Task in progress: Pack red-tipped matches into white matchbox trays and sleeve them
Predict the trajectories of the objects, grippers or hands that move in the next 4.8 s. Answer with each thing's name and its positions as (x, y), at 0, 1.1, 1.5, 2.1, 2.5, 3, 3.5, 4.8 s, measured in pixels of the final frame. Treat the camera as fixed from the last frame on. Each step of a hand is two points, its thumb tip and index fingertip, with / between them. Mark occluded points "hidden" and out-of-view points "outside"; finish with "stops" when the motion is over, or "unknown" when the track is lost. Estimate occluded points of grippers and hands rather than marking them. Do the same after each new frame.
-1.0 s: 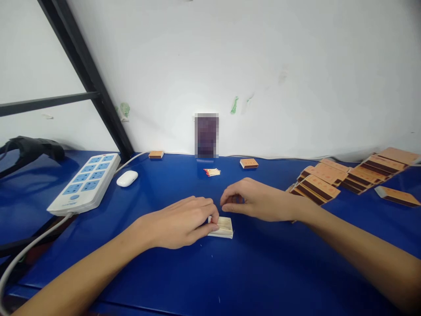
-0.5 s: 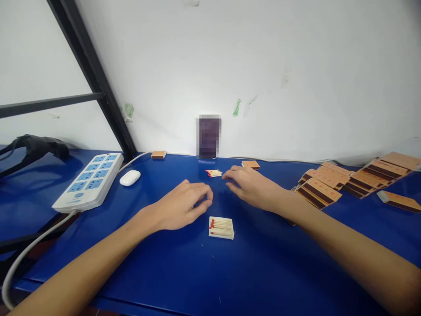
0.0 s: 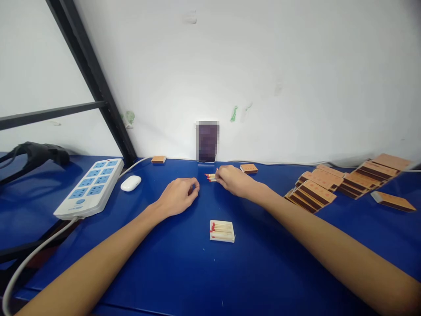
red-tipped match: hidden hidden (217, 172) (223, 226) hidden hidden hidden hidden
red-tipped match: hidden hidden (215, 182) (214, 183) (219, 188) (220, 227) hidden hidden
left hand: (197, 189)/(198, 193) (215, 169)/(213, 174) (212, 170)/(211, 172) (213, 231)/(213, 232) (213, 222)/(214, 226) (211, 177)/(211, 179) (209, 181)/(208, 183) (207, 176)/(207, 178)
right hand: (218, 178)/(220, 183) (233, 205)/(235, 211) (229, 182)/(227, 182) (217, 180)/(217, 182) (226, 186)/(227, 191) (228, 225)/(230, 234) (231, 199)/(234, 206) (230, 224)/(229, 229)

